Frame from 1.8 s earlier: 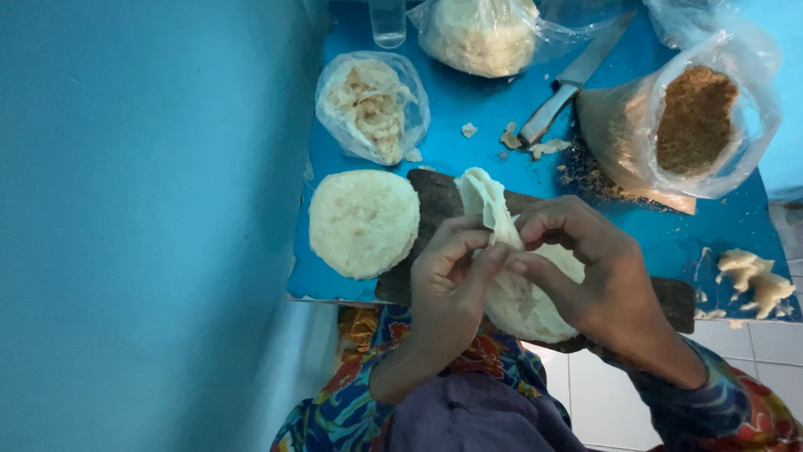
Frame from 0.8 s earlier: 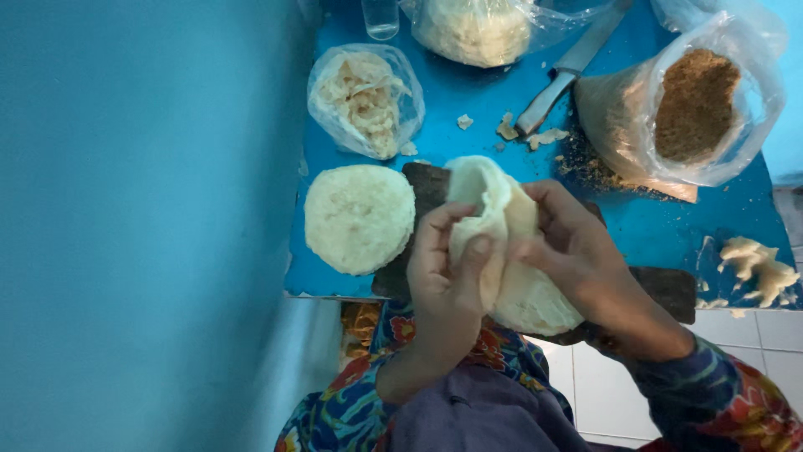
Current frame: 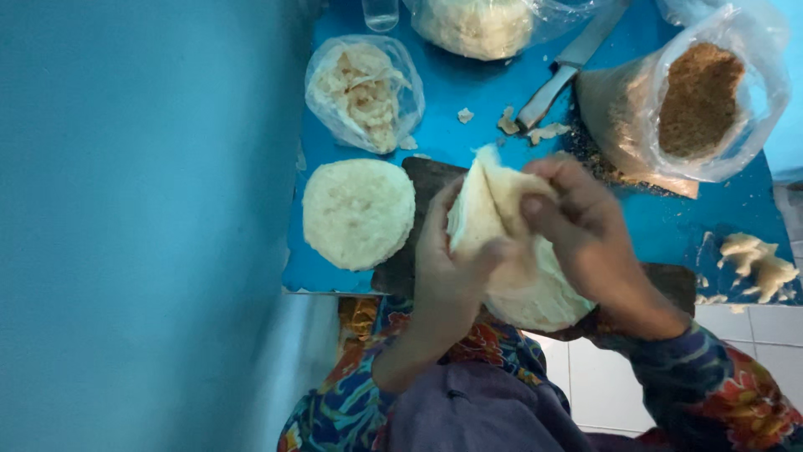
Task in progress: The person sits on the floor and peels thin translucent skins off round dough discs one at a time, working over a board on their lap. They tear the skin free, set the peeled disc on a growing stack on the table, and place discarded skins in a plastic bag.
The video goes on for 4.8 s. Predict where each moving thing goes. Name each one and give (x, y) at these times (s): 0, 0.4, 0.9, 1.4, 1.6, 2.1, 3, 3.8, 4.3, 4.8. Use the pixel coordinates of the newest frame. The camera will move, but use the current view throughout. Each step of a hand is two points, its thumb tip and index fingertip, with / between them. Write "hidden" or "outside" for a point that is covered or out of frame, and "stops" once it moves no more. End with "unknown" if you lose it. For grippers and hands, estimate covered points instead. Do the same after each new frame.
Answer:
small stack of round dough wrappers: (483, 216) (460, 214) (406, 208) stops
thin translucent dough skin: hidden (550, 186) (603, 174) (537, 201) (532, 187) (550, 192) (550, 209) (536, 196) (550, 199) (559, 194)
left hand: (499, 236)/(472, 194) (430, 209)/(436, 189) (416, 200)/(400, 158) (469, 184)/(524, 167) (466, 186)/(522, 157) (501, 199)/(506, 145) (540, 222)/(538, 217) (529, 186)/(542, 179) (562, 207)/(558, 176) (563, 223)/(564, 170)
right hand: (531, 199)/(523, 183) (561, 169)/(562, 158) (657, 135)/(639, 120) (592, 182)/(577, 152) (543, 245)/(550, 215) (585, 206)/(571, 199) (580, 210)/(568, 191) (576, 224)/(574, 210) (568, 231)/(564, 210) (587, 214)/(575, 204)

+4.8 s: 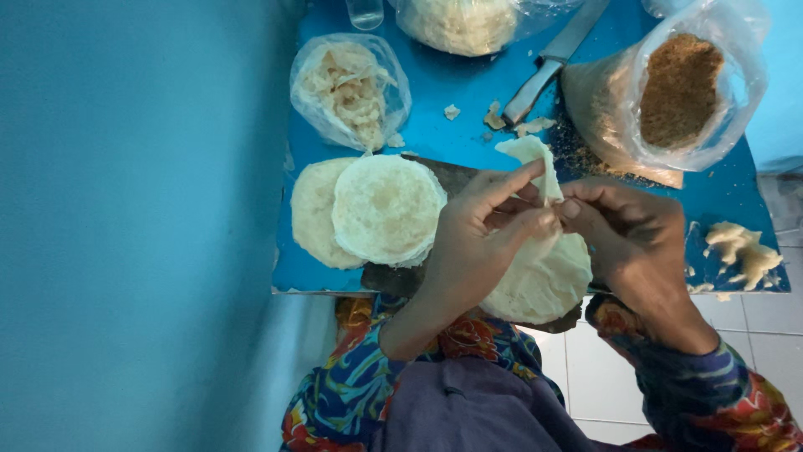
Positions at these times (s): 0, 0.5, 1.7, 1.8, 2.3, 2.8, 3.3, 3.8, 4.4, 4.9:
thin translucent dough skin: (540, 188) (536, 197) (532, 198) (520, 202) (527, 195) (541, 193) (549, 195) (555, 204) (667, 215) (565, 268)
thin translucent dough skin: hidden hidden hidden hidden hidden hidden hidden hidden (397, 245) (450, 295)
left hand: (543, 216)/(543, 164) (529, 207)/(536, 177) (492, 188)/(497, 187) (499, 195)/(501, 192) (527, 212)/(522, 194) (500, 200)/(503, 192) (513, 201)/(519, 191) (470, 198)/(474, 189) (404, 206)/(412, 180) (482, 264)/(498, 244)
right hand: (568, 207)/(556, 198) (573, 208)/(565, 198) (585, 175)/(578, 156) (551, 207)/(554, 170) (557, 188)/(562, 175) (544, 206)/(553, 178) (585, 171)/(590, 164) (586, 164)/(593, 156) (683, 168)/(668, 165) (598, 224)/(584, 211)

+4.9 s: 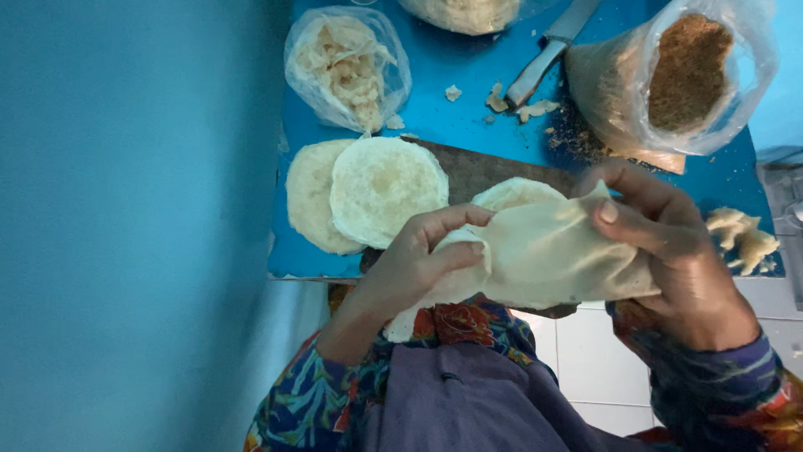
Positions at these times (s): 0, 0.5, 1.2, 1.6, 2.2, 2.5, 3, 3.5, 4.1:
thin translucent dough skin: (565, 249) (531, 249) (525, 245) (522, 244) (532, 250) (532, 250) (532, 250) hidden hidden
thin translucent dough skin: (445, 279) (451, 242) hidden hidden (526, 255) (556, 248) (552, 209) (529, 240) (535, 251)
left hand: (478, 247)/(494, 228) (480, 222)/(480, 208) (482, 298)/(492, 289) (478, 296)/(485, 289) (517, 226)/(537, 201) (527, 222)/(530, 192) (515, 243)/(531, 230) (496, 296)/(501, 287) (423, 232)/(425, 200)
right hand: (596, 206)/(581, 193) (565, 213)/(570, 213) (538, 206)/(533, 190) (529, 202)/(530, 191) (544, 268)/(532, 240) (608, 223)/(601, 212) (608, 252)/(605, 235) (574, 304)/(570, 285) (538, 318)/(532, 292)

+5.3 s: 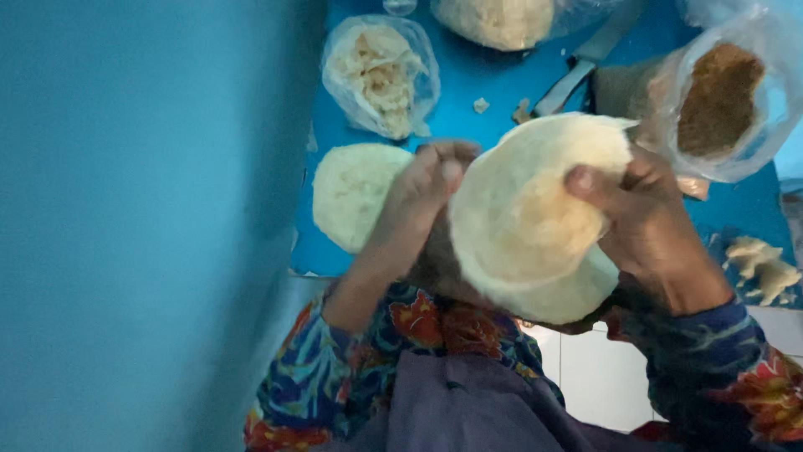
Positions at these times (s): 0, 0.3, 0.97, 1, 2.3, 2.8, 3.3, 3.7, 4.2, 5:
small stack of round dough wrappers: (537, 201) (574, 173) (557, 176) (556, 176) (490, 190) (459, 201) (469, 208) (464, 210) (479, 220) (467, 217)
thin translucent dough skin: hidden hidden hidden hidden hidden hidden (514, 205) (503, 220) (513, 227) (531, 210)
left hand: (462, 162)/(480, 148) (507, 228)/(504, 169) (491, 218)/(489, 170) (491, 220)/(487, 172) (496, 227)/(482, 179) (436, 209)/(454, 190) (450, 222)/(457, 196) (447, 219)/(448, 193) (461, 221)/(467, 217) (447, 217)/(447, 207)
right hand: (571, 177)/(559, 154) (629, 144)/(613, 120) (590, 145)/(571, 125) (589, 145)/(571, 125) (539, 207)/(539, 201) (506, 212)/(510, 189) (514, 189)/(517, 179) (518, 189)/(528, 180) (505, 196)/(510, 180) (507, 200)/(516, 179)

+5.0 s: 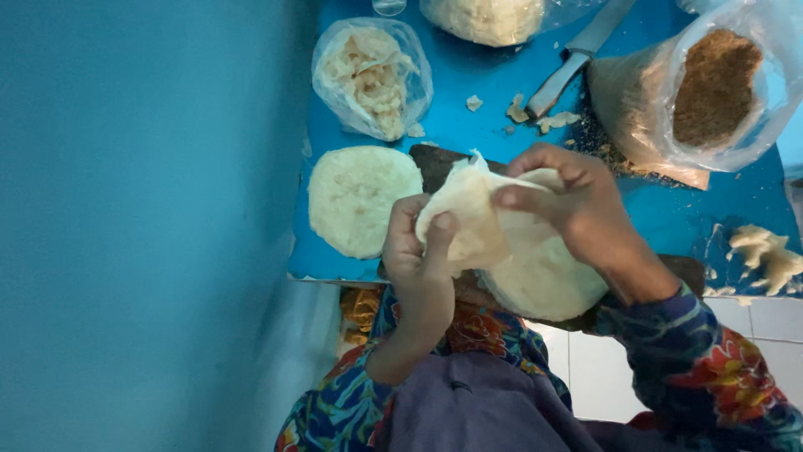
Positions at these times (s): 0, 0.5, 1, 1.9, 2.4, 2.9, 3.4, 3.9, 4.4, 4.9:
small stack of round dough wrappers: (462, 216) (449, 228) (360, 270) (391, 221) stops
thin translucent dough skin: (524, 207) (537, 201) (631, 201) (572, 262) (553, 258) (550, 260) (548, 258) (552, 258) (543, 256) (545, 259)
left hand: (441, 217)/(441, 207) (408, 221)/(403, 193) (342, 196)/(348, 175) (534, 238)/(519, 220) (529, 231)/(520, 225) (543, 313)/(537, 290) (556, 323)/(542, 313) (515, 232)/(511, 219) (518, 250)/(521, 206) (365, 190)/(355, 169)
right hand: (500, 197)/(509, 176) (549, 171)/(551, 163) (627, 173)/(619, 151) (620, 235)/(613, 210) (596, 248)/(592, 220) (593, 247)/(594, 218) (597, 243)/(593, 220) (589, 231)/(585, 206) (566, 256)/(565, 209) (575, 242)/(573, 197)

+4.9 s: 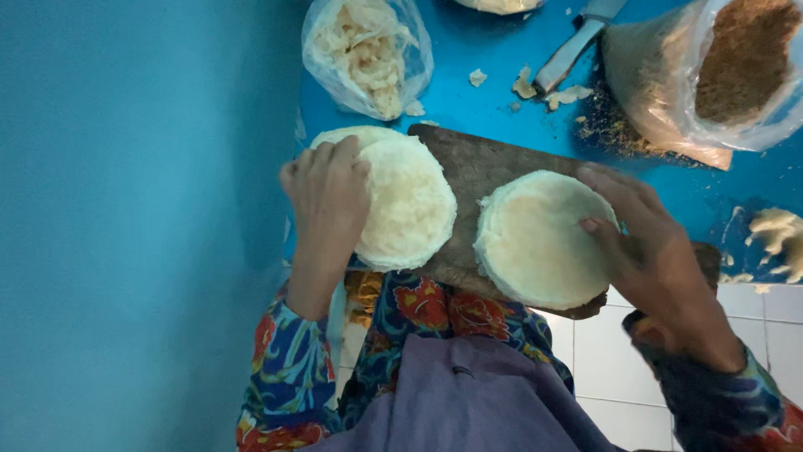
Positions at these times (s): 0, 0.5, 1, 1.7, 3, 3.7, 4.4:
small stack of round dough wrappers: (393, 201) (411, 211) (579, 152) (488, 168) (503, 182) (530, 167) (483, 160)
left hand: (364, 168)/(354, 147) (398, 171)/(395, 166) (480, 190)/(488, 153) (521, 199)/(524, 184) (519, 200)/(516, 172) (502, 198)/(518, 174) (434, 181)/(439, 162)
right hand: (586, 223)/(586, 174) (515, 237)/(540, 125) (626, 122)/(610, 89) (557, 225)/(582, 179) (574, 170)/(581, 162) (565, 180)/(569, 137) (579, 140)/(584, 124)

